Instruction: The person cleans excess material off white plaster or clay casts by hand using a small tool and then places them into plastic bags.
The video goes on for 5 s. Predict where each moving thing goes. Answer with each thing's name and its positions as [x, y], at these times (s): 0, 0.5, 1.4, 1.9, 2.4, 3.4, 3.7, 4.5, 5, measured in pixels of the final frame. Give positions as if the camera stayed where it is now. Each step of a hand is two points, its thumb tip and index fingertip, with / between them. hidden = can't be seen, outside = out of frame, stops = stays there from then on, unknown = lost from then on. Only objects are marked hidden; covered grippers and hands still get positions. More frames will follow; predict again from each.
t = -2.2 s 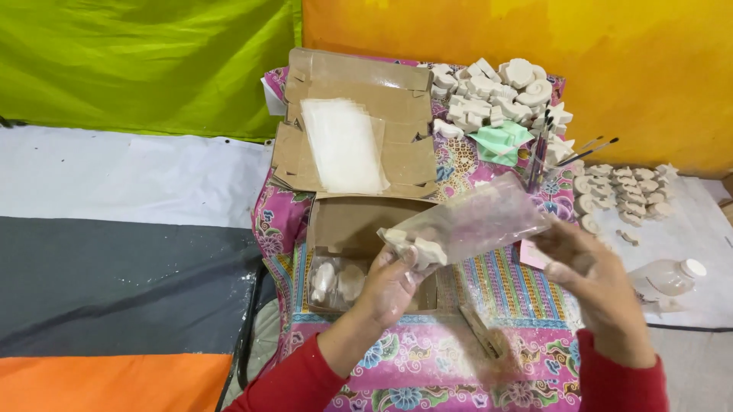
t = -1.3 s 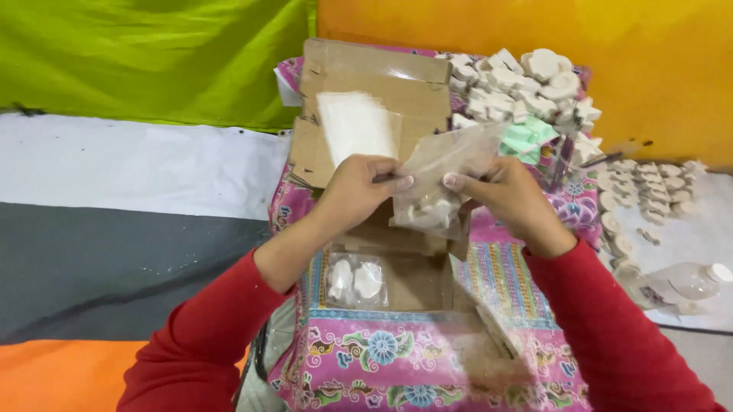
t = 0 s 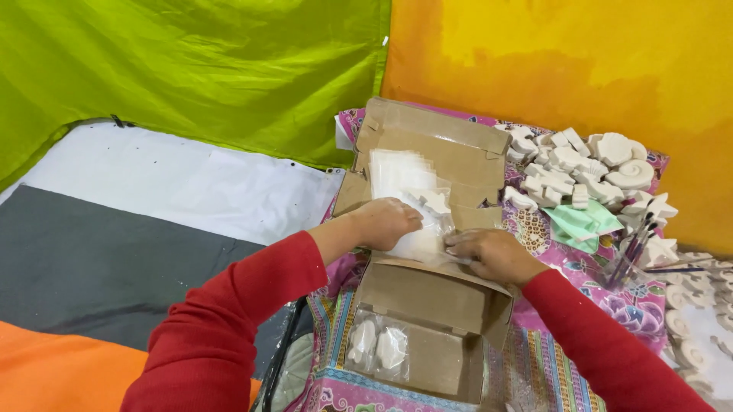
left hand: [401, 228]/[413, 228] [413, 222]/[422, 213] [407, 253]/[405, 237] [398, 236]/[407, 239] [389, 230]/[402, 234] [412, 239]/[415, 236] [415, 234]/[416, 236] [406, 248]/[413, 242] [403, 250]/[419, 232]
right hand: [468, 265]/[449, 254] [471, 236]/[444, 213] [446, 267]/[436, 247] [443, 264]/[432, 247] [457, 263]/[447, 250] [452, 256]/[453, 242] [429, 250]/[430, 230] [473, 254]/[460, 234] [449, 266]/[440, 241]

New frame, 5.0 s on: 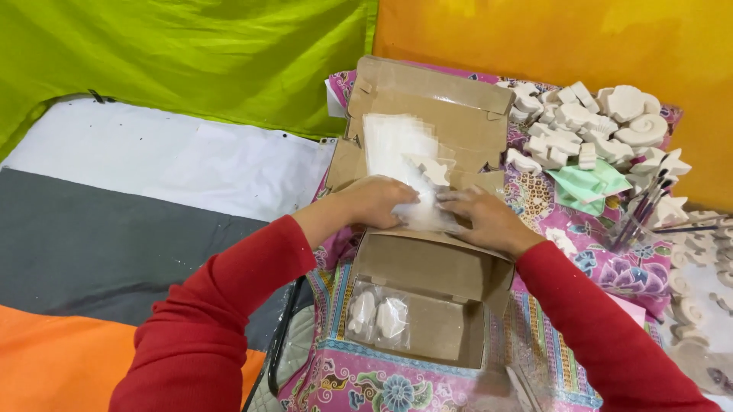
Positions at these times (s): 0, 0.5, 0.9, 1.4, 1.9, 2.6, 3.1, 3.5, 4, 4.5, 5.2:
clear plastic bag with white plaster cast: [431, 180] [431, 181] [431, 183] [431, 181] [434, 173] [434, 173] [438, 175] [448, 168] [467, 168] [480, 227] [423, 322]
left hand: [401, 220]/[417, 200] [407, 201]/[404, 173] [405, 210]/[410, 198] [414, 192]/[412, 187] [416, 160]/[409, 159] [432, 174]/[429, 163] [434, 187]/[435, 162] [436, 186]/[438, 161] [466, 212]/[479, 175] [432, 273]/[447, 258] [359, 320]/[361, 311]
right hand: [448, 235]/[439, 209] [454, 203]/[469, 184] [444, 220]/[442, 204] [448, 203]/[448, 201] [453, 170]/[455, 173] [451, 162]/[451, 162] [450, 165]/[453, 160] [457, 171]/[465, 157] [483, 179]/[482, 184] [504, 221]/[519, 195] [423, 317]/[430, 299]

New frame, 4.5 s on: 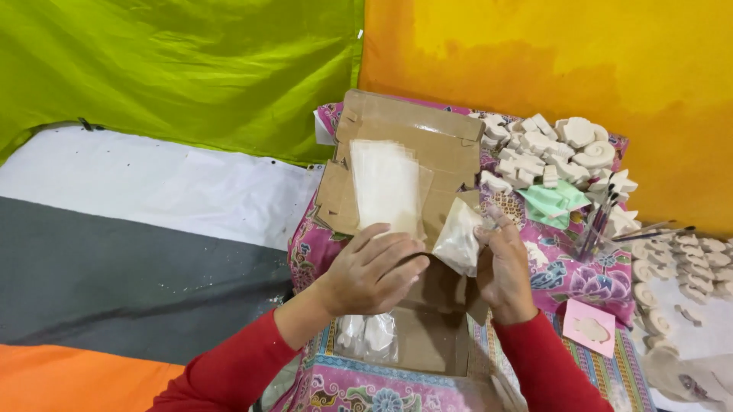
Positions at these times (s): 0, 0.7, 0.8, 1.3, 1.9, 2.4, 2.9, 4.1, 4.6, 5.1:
clear plastic bag with white plaster cast: [459, 239] [410, 334] [406, 336] [405, 334] [402, 332] [410, 336] stops
left hand: [416, 274]/[429, 260] [348, 331]/[350, 321] [351, 335]/[352, 320] [343, 334]/[345, 309] [345, 334]/[346, 313] [351, 328]/[352, 314] [408, 326]/[410, 326] [396, 265]/[389, 247] [389, 243]/[391, 236] [402, 241]/[400, 235]
right hand: [480, 232]/[492, 210] [410, 329]/[416, 312] [410, 328]/[418, 311] [405, 341]/[412, 334] [403, 337]/[408, 339] [427, 323]/[443, 289] [504, 291]/[509, 293] [560, 130]/[566, 132] unknown

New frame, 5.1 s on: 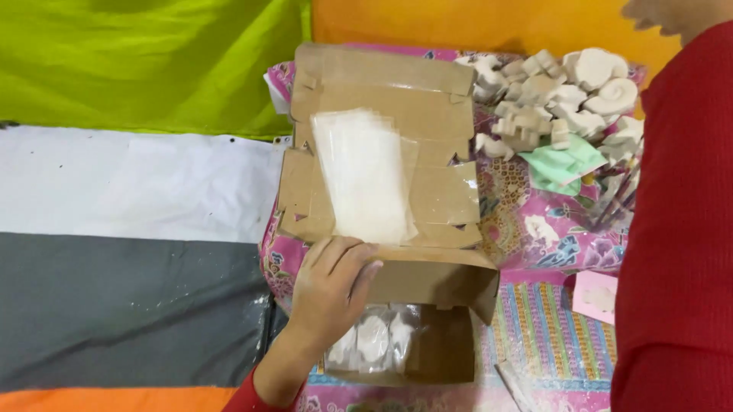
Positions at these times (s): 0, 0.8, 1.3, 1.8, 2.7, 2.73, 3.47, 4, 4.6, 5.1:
white spiral snail-shaped plaster cast: [614, 97] [614, 97] [613, 95] [641, 85] [586, 274] [557, 296] [462, 395] [508, 389] [544, 408] outside
small metal craft knife: [512, 389] [512, 389] [512, 389] [512, 389] [512, 389] [512, 389] [512, 382] [555, 386] [560, 403] [550, 401]
left hand: [376, 260]/[373, 253] [375, 269]/[370, 262] [365, 273]/[362, 264] [359, 278]/[356, 269] [463, 360]/[467, 320] [467, 360]/[462, 311] [445, 365]/[471, 352] [485, 352]/[516, 342] [529, 398]/[532, 354] outside/[543, 371]
right hand: [681, 23]/[653, 12] [630, 95]/[637, 97] [633, 99]/[632, 94] [662, 85]/[665, 97] [582, 279]/[591, 256] [560, 301]/[570, 278] [523, 398]/[521, 375] [549, 384]/[555, 369] [562, 409]/[563, 394] [552, 407]/[556, 398]

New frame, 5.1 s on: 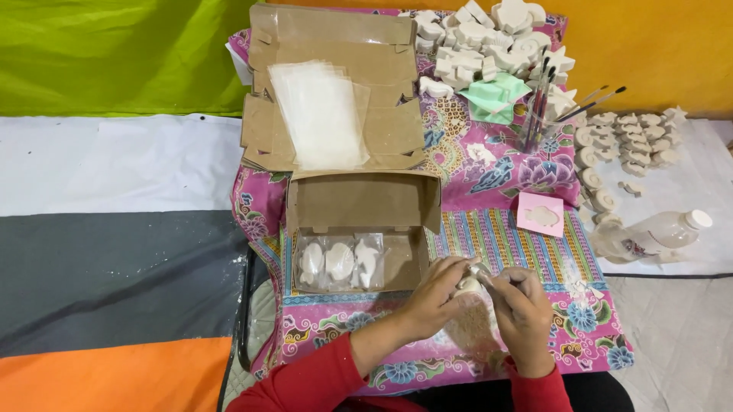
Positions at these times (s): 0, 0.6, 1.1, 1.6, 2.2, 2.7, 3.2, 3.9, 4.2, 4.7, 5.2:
white spiral snail-shaped plaster cast: [468, 278] [465, 267] [452, 269] [452, 268] [446, 277] [450, 277] [446, 275] [456, 273] [450, 270] [447, 266] [447, 263]
small metal craft knife: [483, 276] [626, 275] [473, 267] [486, 259] [469, 274] [468, 278] [458, 276] [476, 271] [477, 272] [479, 269] [479, 281]
left hand: [476, 291]/[480, 259] [464, 278]/[469, 248] [439, 260]/[461, 249] [437, 261]/[457, 246] [467, 286]/[456, 269] [454, 281]/[455, 270] [453, 277]/[450, 270] [459, 279]/[451, 268] [458, 280]/[443, 265] [456, 276]/[440, 257] [449, 267]/[435, 257]
right hand: [486, 284]/[488, 274] [639, 287]/[637, 276] [474, 270]/[475, 255] [486, 265]/[489, 252] [474, 284]/[472, 264] [475, 290]/[476, 274] [463, 288]/[466, 272] [479, 283]/[480, 266] [482, 284]/[478, 273] [486, 279]/[482, 262] [475, 283]/[469, 266]

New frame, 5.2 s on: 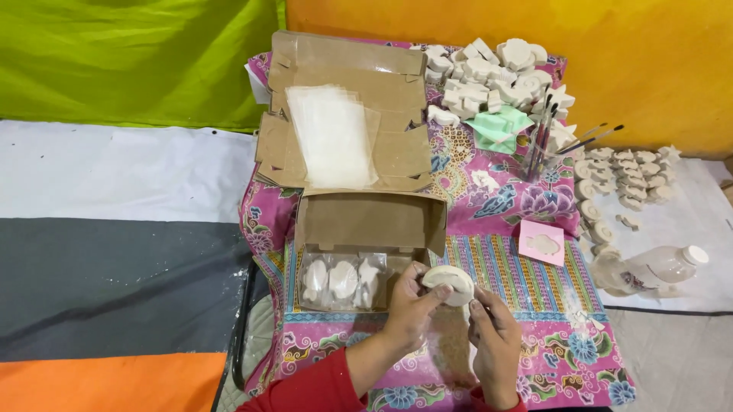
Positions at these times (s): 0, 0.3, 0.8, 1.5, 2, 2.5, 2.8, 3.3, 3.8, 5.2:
white spiral snail-shaped plaster cast: [449, 284] [446, 285] [444, 281] [443, 291] [444, 292] [442, 295] [433, 299] [439, 293] [437, 286] [452, 290]
small metal craft knife: [480, 302] [472, 299] [483, 287] [474, 294] [473, 293] [471, 292] [448, 297] [463, 291] [481, 295] [448, 294]
left hand: [451, 287]/[437, 277] [452, 288]/[438, 277] [444, 281]/[441, 263] [426, 268]/[449, 269] [427, 270]/[445, 271] [433, 276]/[444, 271] [435, 278]/[449, 276] [429, 273]/[443, 272] [414, 265]/[445, 267] [447, 282]/[449, 271]
right hand: [475, 304]/[470, 288] [470, 302]/[474, 290] [478, 290]/[482, 277] [473, 298]/[477, 289] [472, 294]/[476, 281] [470, 295]/[475, 282] [452, 303]/[455, 292] [467, 296]/[469, 285] [482, 301]/[484, 290] [462, 304]/[460, 298]

